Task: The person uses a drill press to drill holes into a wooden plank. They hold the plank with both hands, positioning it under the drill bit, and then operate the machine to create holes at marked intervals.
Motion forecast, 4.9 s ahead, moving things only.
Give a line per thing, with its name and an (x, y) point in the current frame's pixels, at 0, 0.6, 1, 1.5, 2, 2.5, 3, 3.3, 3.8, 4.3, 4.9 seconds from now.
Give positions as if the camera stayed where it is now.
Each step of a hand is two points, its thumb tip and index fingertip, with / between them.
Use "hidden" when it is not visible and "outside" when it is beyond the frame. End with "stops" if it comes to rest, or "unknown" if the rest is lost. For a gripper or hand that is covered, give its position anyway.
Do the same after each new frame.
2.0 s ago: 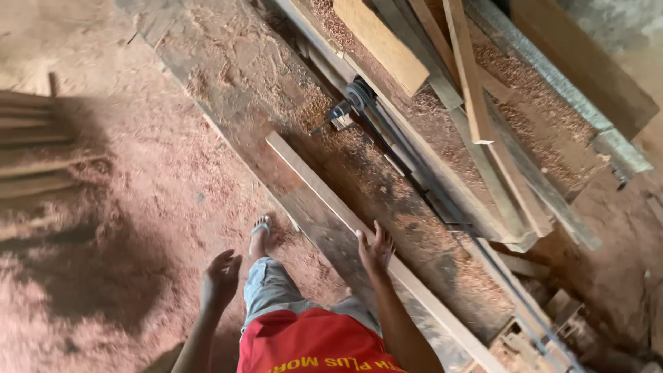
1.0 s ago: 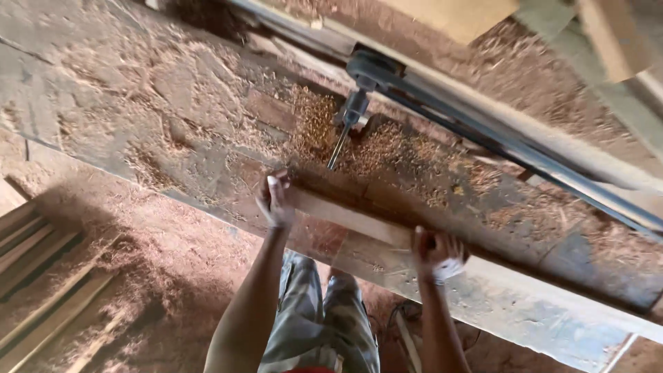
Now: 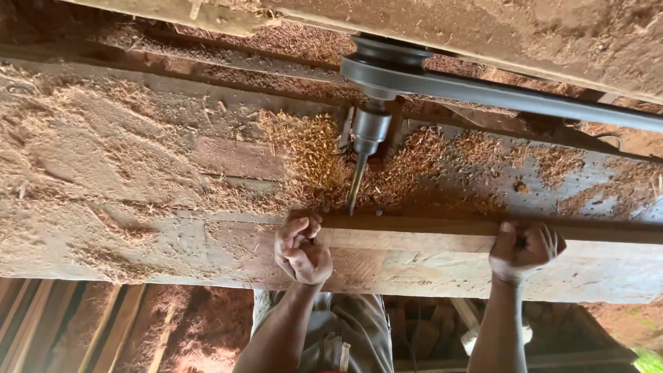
long narrow wooden plank: (477, 238) (479, 231) (484, 233) (486, 238) (486, 234) (486, 235) (485, 238) (480, 242) (459, 245) (470, 240) (480, 235)
left hand: (286, 257)/(307, 219) (294, 253)/(310, 211) (290, 249)/(303, 202) (282, 235)/(293, 194) (291, 235)/(293, 193) (294, 233)/(294, 194) (291, 224)/(300, 194) (302, 229)/(310, 209) (302, 230)/(297, 220) (304, 217)/(297, 207) (296, 226)/(291, 198)
right hand: (509, 220)/(513, 243) (510, 215)/(514, 237) (512, 214)/(516, 238) (515, 212)/(513, 234) (515, 213)/(514, 234) (515, 213)/(513, 233) (517, 215)/(513, 237) (517, 224)/(509, 236) (505, 250)/(500, 227) (519, 227)/(510, 216) (505, 215)/(508, 227)

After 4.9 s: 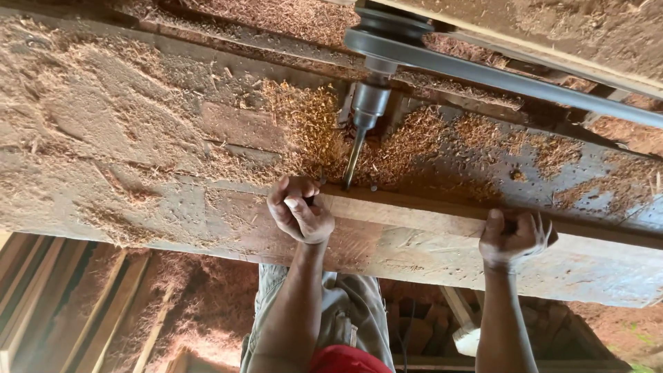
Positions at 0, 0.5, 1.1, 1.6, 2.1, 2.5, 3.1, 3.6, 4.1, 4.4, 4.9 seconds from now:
long narrow wooden plank: (470, 223) (471, 220) (468, 222) (468, 220) (468, 216) (467, 215) (467, 210) (472, 211) (474, 214) (471, 223) (470, 216)
left hand: (291, 203)/(289, 176) (287, 185)/(285, 174) (291, 186)/(273, 185) (292, 181)/(284, 172) (294, 179)/(287, 168) (300, 177)/(290, 168) (298, 170)/(291, 158) (295, 161)/(293, 149) (295, 157)/(292, 145) (298, 187)/(296, 175) (301, 195)/(297, 182)
right hand: (498, 209)/(501, 223) (499, 205)/(501, 220) (499, 209)/(504, 224) (504, 208)/(505, 225) (502, 205)/(503, 217) (506, 206)/(504, 219) (505, 202)/(505, 214) (510, 195)/(511, 209) (499, 189)/(502, 206) (495, 199)/(497, 216) (496, 204)/(502, 216)

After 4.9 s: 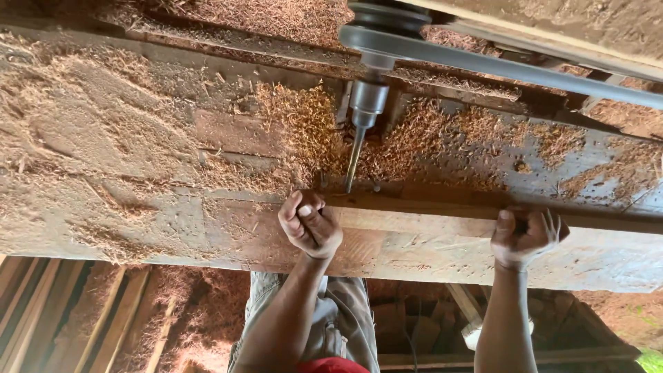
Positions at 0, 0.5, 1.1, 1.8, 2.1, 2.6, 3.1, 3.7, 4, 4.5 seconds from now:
left hand: (304, 208)/(299, 195) (302, 203)/(293, 190) (296, 207)/(280, 189) (300, 198)/(288, 182) (300, 197)/(289, 180) (294, 195)/(284, 177) (299, 196)/(286, 179) (297, 193)/(285, 178) stops
right hand: (505, 208)/(511, 219) (512, 209)/(514, 224) (514, 209)/(516, 229) (517, 208)/(520, 228) (516, 207)/(521, 228) (519, 208)/(520, 227) (519, 208)/(522, 224) (524, 210)/(521, 223) stops

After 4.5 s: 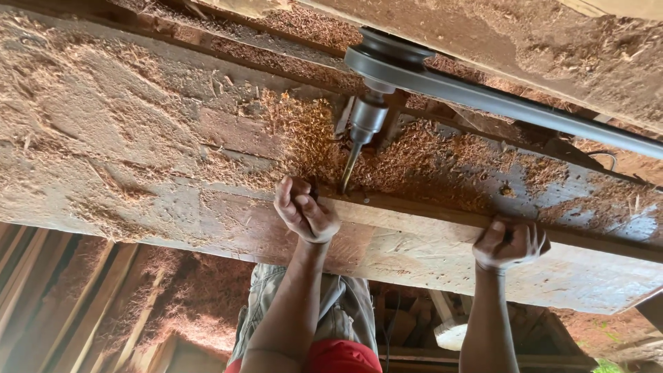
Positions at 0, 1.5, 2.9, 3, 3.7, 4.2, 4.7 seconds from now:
left hand: (298, 196)/(286, 176) (302, 185)/(291, 166) (298, 225)/(286, 193) (298, 223)/(286, 191) (299, 212)/(283, 184) (293, 191)/(279, 176) (293, 182)/(280, 169)
right hand: (504, 222)/(500, 231) (507, 217)/(502, 225) (490, 210)/(489, 223) (490, 212)/(489, 225) (492, 212)/(493, 229) (495, 210)/(493, 225) (500, 203)/(497, 218)

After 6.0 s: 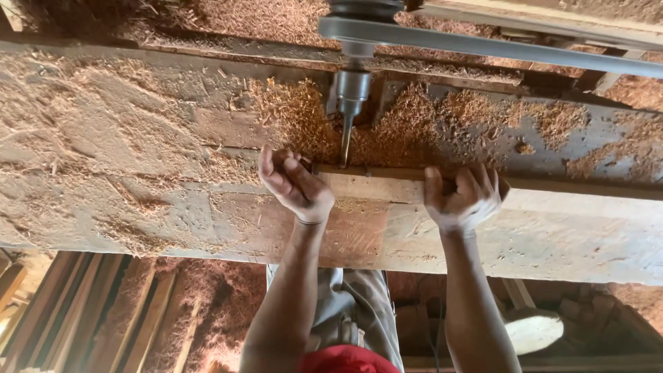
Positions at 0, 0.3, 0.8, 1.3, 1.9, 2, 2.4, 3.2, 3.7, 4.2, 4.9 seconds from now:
long narrow wooden plank: (508, 198) (508, 199) (513, 197) (509, 201) (501, 209) (491, 218) (482, 224) (490, 222) (490, 215) (495, 203) (506, 193)
left hand: (287, 160)/(268, 146) (301, 166)/(279, 142) (309, 153)/(290, 133) (286, 150)/(275, 129) (290, 169)/(273, 150) (300, 188)/(282, 170) (332, 238)/(311, 211) (292, 245)/(297, 207) (307, 240)/(304, 203) (279, 213)/(272, 170) (278, 210)/(273, 166)
right hand: (439, 164)/(450, 189) (442, 168)/(450, 186) (447, 161)/(449, 181) (426, 164)/(432, 183) (427, 178)/(434, 192) (425, 192)/(429, 202) (425, 229)/(427, 208) (443, 213)/(448, 219) (443, 211)/(446, 208) (445, 179)/(450, 197) (454, 179)/(454, 196)

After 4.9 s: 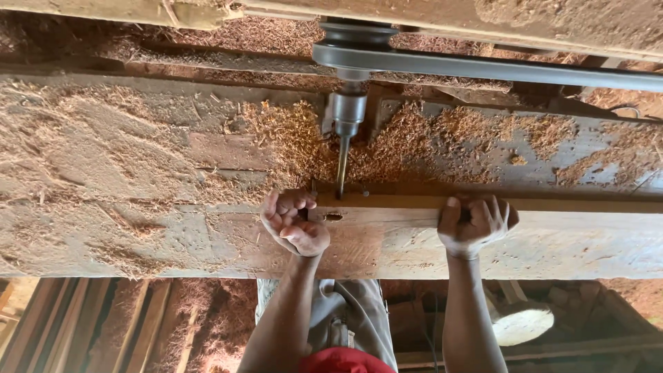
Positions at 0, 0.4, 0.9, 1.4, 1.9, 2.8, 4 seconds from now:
long narrow wooden plank: (518, 217) (520, 217) (515, 218) (515, 216) (512, 235) (490, 247) (515, 218)
left hand: (284, 237)/(276, 190) (279, 227)/(271, 187) (283, 223)/(271, 183) (286, 216)/(274, 178) (300, 207)/(288, 186) (296, 218)/(288, 207) (281, 212)/(267, 187)
right hand: (460, 195)/(460, 211) (456, 190)/(457, 205) (455, 187)/(459, 207) (456, 187)/(457, 202) (434, 208)/(459, 208) (428, 223)/(447, 220) (451, 192)/(459, 196)

